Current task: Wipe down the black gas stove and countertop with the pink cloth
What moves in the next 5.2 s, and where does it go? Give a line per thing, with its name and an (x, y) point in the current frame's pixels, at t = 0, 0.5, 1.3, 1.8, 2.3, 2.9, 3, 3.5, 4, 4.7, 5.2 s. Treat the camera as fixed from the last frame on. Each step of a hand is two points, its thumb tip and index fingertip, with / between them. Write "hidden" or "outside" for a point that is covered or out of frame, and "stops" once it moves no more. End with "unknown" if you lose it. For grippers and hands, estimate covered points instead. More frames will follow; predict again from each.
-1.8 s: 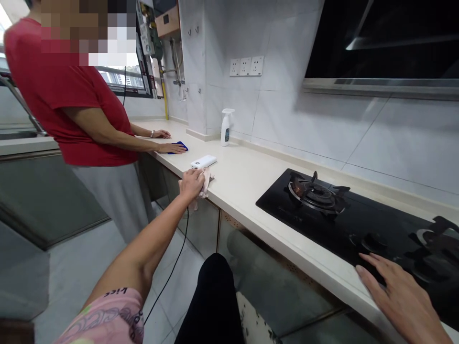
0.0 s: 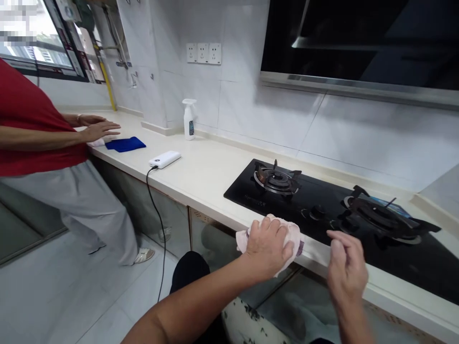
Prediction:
pink cloth: (271, 241) (265, 239) (325, 266) outside (308, 252) (274, 240) (302, 253) outside (332, 272) (257, 228) (409, 306)
left hand: (291, 244)/(289, 233) (236, 193)/(244, 188) (240, 194)/(239, 192) (241, 193)/(238, 191) (246, 192)/(241, 192) (239, 189)/(237, 191) (239, 189)/(237, 191) stops
right hand: (327, 239)/(321, 230) (244, 241)/(259, 216) (314, 274)/(323, 262) outside (285, 257)/(302, 243) (263, 250)/(270, 221) (292, 262)/(302, 234) outside (328, 262)/(329, 242) (246, 240)/(249, 218) (390, 308)/(410, 289)

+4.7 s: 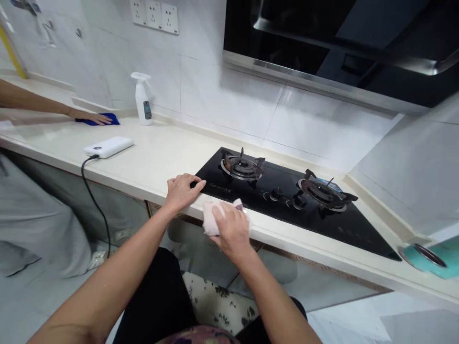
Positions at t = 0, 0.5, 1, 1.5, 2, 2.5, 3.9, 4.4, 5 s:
pink cloth: (221, 217) (336, 259) (332, 251) (268, 229) (214, 206) (197, 208) (141, 190) (141, 189) (252, 230)
left hand: (204, 181)/(203, 184) (206, 181)/(204, 185) (206, 181)/(204, 185) (205, 183)/(204, 185) (196, 175)/(199, 176) (200, 208)/(193, 181) (139, 206)/(148, 185) (140, 206)/(149, 186) (262, 233)/(265, 227)
right hand: (210, 230)/(212, 208) (324, 264)/(337, 247) (323, 226)/(325, 219) (252, 205)/(257, 192) (195, 184)/(194, 179) (184, 179)/(181, 175) (266, 211)/(265, 210) (262, 212)/(263, 212) (273, 205)/(267, 208)

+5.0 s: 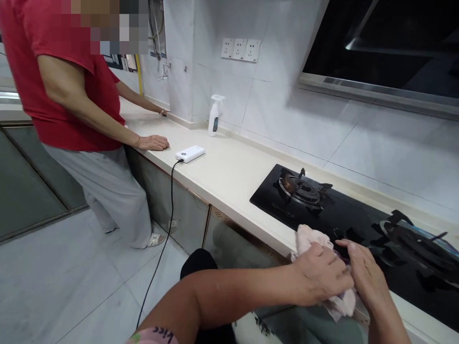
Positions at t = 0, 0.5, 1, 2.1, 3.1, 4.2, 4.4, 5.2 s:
pink cloth: (321, 268) (262, 224) (239, 209) (242, 213) (336, 269) (289, 240) (336, 273) outside
left hand: (338, 278)/(342, 271) (259, 233)/(265, 220) (233, 220)/(246, 202) (236, 218)/(245, 202) (349, 282)/(348, 274) (276, 201)/(270, 195) (276, 202)/(271, 198) (281, 207)/(273, 200)
right hand: (353, 246)/(337, 245) (354, 245)/(335, 242) (351, 241)/(330, 240) (360, 244)/(339, 242) (392, 255)/(363, 250) (273, 247)/(284, 227) (320, 276)/(334, 258) outside

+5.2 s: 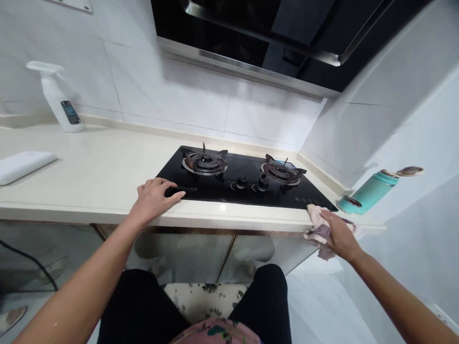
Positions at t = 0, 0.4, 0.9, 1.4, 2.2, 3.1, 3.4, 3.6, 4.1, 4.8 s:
pink cloth: (324, 230) (217, 220) (208, 225) (322, 230) (249, 225) (233, 225) (270, 227) (257, 227) (186, 226) (197, 205)
left hand: (182, 193)/(177, 189) (182, 191)/(178, 189) (176, 187)/(175, 190) (177, 190)/(175, 189) (183, 190)/(180, 190) (176, 191)/(176, 189) (177, 192)/(176, 189) (178, 192)/(177, 190) (170, 186)/(175, 189) (201, 193)/(199, 182)
right hand: (310, 236)/(316, 214) (207, 232)/(209, 211) (203, 229)/(201, 213) (313, 233)/(316, 217) (244, 226)/(241, 210) (232, 230)/(230, 213) (266, 230)/(265, 214) (252, 228)/(249, 212) (185, 216)/(189, 194) (228, 195)/(226, 189)

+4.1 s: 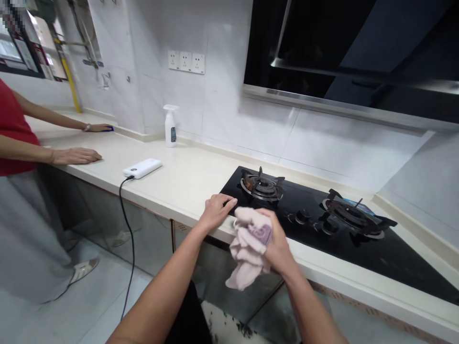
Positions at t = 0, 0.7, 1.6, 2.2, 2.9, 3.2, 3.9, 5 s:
pink cloth: (249, 245) (257, 225) (166, 195) (239, 231) (177, 207) (150, 196) (171, 209) (212, 227)
left hand: (235, 200)/(236, 204) (262, 215)/(260, 203) (176, 187)/(174, 183) (259, 242)/(251, 234) (179, 208)/(177, 202) (151, 196)/(150, 190) (171, 213)/(166, 207) (208, 237)/(209, 226)
right hand: (249, 234)/(255, 213) (290, 224)/(285, 216) (281, 237)/(281, 228) (281, 236)/(281, 227) (286, 238)/(283, 229) (284, 238)/(283, 229) (284, 239)/(284, 231) (284, 235)/(282, 229)

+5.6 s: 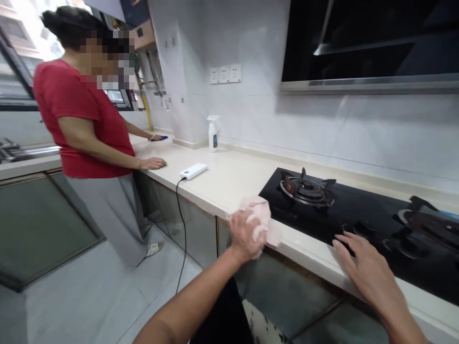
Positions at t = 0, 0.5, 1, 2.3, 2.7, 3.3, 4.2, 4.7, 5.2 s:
pink cloth: (257, 222) (286, 245) (263, 228) (315, 252) (283, 236) (338, 262) outside (367, 275) outside
left hand: (262, 231)/(259, 222) (288, 247)/(288, 228) (251, 192)/(251, 192) (260, 199)/(253, 196) (258, 195)/(252, 193) (257, 196)/(251, 192) (259, 195)/(251, 192) (254, 194)/(249, 191) (258, 196)/(252, 193)
right hand: (338, 245)/(335, 238) (285, 253)/(287, 227) (248, 233)/(248, 219) (295, 257)/(296, 239) (266, 249)/(263, 229) (310, 265)/(320, 247) outside (353, 290)/(359, 264) outside

